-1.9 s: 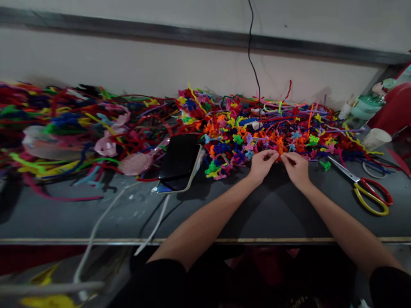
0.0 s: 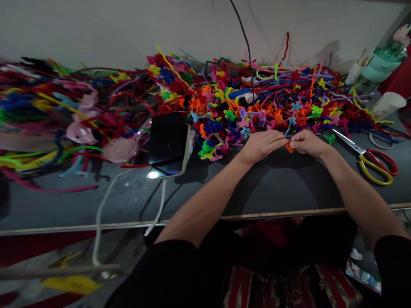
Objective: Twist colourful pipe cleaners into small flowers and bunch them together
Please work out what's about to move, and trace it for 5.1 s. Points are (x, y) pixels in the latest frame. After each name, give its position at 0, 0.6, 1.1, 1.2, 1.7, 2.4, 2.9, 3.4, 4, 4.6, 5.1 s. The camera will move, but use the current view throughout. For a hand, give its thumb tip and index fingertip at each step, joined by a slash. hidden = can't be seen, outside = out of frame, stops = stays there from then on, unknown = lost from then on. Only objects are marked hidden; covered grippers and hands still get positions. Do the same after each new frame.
orange pipe cleaner flower: (289, 146) (286, 140) (282, 137) (282, 137) (283, 135) (289, 138) (285, 133) (285, 135) (286, 138) stops
left hand: (283, 144)/(288, 144) (282, 138)/(280, 143) (280, 131)/(280, 137) (281, 131)/(281, 137) (283, 131)/(283, 130) (287, 140)/(287, 139) (282, 134)/(280, 133) (278, 133)/(284, 125) (281, 139)/(280, 142) (277, 138)/(282, 139) (282, 136)/(280, 141)
right hand: (287, 147)/(290, 151) (287, 141)/(283, 141) (282, 137)/(281, 140) (281, 137)/(282, 141) (280, 135)/(280, 137) (284, 131)/(284, 133) (285, 134)/(281, 133) (285, 133)/(287, 139) (286, 141)/(288, 144) stops

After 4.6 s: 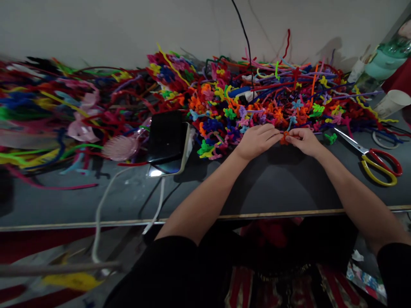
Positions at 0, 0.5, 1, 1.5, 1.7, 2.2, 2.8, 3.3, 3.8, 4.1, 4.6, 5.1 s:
orange pipe cleaner flower: (284, 138) (284, 136) (283, 135) (285, 135) (285, 133) (283, 129) (287, 133) (289, 129) (281, 129) (283, 130) (282, 133) (283, 134)
left hand: (277, 137)/(282, 138) (282, 134)/(280, 140) (281, 134)/(281, 135) (282, 134)/(281, 135) (285, 133)/(283, 135) (285, 127)/(279, 134) (290, 130)/(281, 138) (292, 134)/(287, 131) (284, 126)/(281, 131) (285, 129)/(282, 131) stops
right hand: (282, 138)/(288, 143) (284, 139)/(289, 143) (284, 137)/(285, 142) (288, 128)/(293, 140) (288, 128)/(292, 139) (293, 127)/(290, 122) (287, 137)/(282, 139) (290, 135)/(286, 137) (286, 135)/(284, 133) (283, 137)/(284, 139) (282, 137)/(285, 142) (283, 137)/(286, 142)

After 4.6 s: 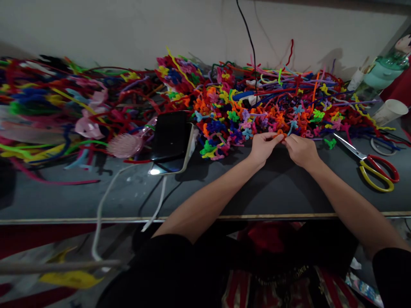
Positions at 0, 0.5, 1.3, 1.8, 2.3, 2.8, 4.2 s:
left hand: (285, 135)/(284, 137) (287, 135)/(284, 138) (285, 140)/(285, 145) (286, 141)/(285, 147) (283, 131)/(281, 135) (283, 143)/(278, 138) (286, 136)/(281, 144)
right hand: (283, 141)/(285, 146) (284, 141)/(287, 146) (286, 142)/(287, 144) (288, 143)/(287, 147) (298, 131)/(290, 133) (285, 140)/(283, 138) (286, 142)/(283, 144)

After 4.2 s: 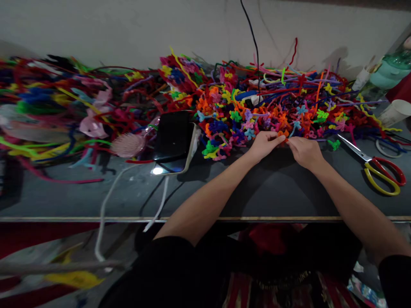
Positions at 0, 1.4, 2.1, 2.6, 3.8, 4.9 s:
orange pipe cleaner flower: (285, 138) (286, 138) (283, 147) (288, 136) (287, 138) (292, 141)
left hand: (289, 137)/(284, 145) (287, 137)/(285, 140) (286, 144)/(283, 151) (286, 135)/(283, 141) (290, 140)/(288, 142) (291, 140)/(290, 137)
right hand: (289, 143)/(286, 145) (288, 141)/(289, 146) (287, 146)/(287, 148) (291, 138)/(288, 136) (287, 141)/(287, 139) (290, 146)/(289, 141)

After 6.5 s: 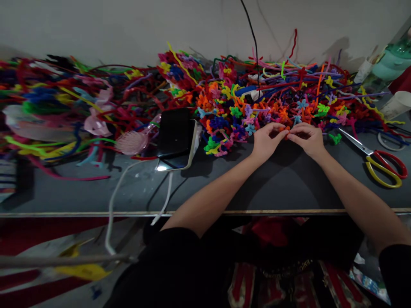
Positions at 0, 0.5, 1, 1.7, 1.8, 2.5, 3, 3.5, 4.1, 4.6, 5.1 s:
left hand: (288, 132)/(285, 129) (287, 132)/(288, 127) (288, 134)/(288, 133) (287, 137)/(286, 130) (287, 135)/(284, 131) (288, 136)/(286, 141) (287, 138)/(287, 140) (289, 139)/(286, 144) (288, 134)/(286, 137) (285, 131)/(286, 129) (284, 131)/(288, 128)

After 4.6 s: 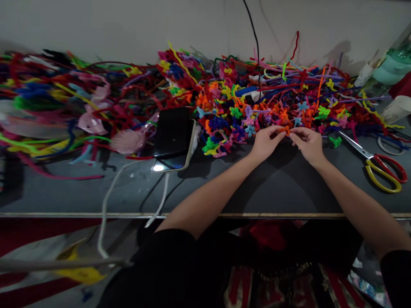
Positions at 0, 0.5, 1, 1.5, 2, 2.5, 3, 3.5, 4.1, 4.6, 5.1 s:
left hand: (285, 133)/(286, 131) (284, 133)/(288, 130) (286, 135)/(289, 128) (287, 132)/(289, 126) (294, 139)/(293, 138) (293, 136)/(291, 134) (292, 140)/(293, 139) (289, 138)/(287, 132) (289, 135)/(289, 134) stops
right hand: (289, 133)/(288, 131) (291, 135)/(290, 135) (290, 135)/(290, 136) (292, 133)/(291, 135) (290, 137)/(289, 134) (291, 138)/(291, 134) (289, 145)/(290, 138) (290, 136)/(288, 131) (287, 139)/(288, 135) (289, 136)/(288, 135) (287, 141)/(289, 138)

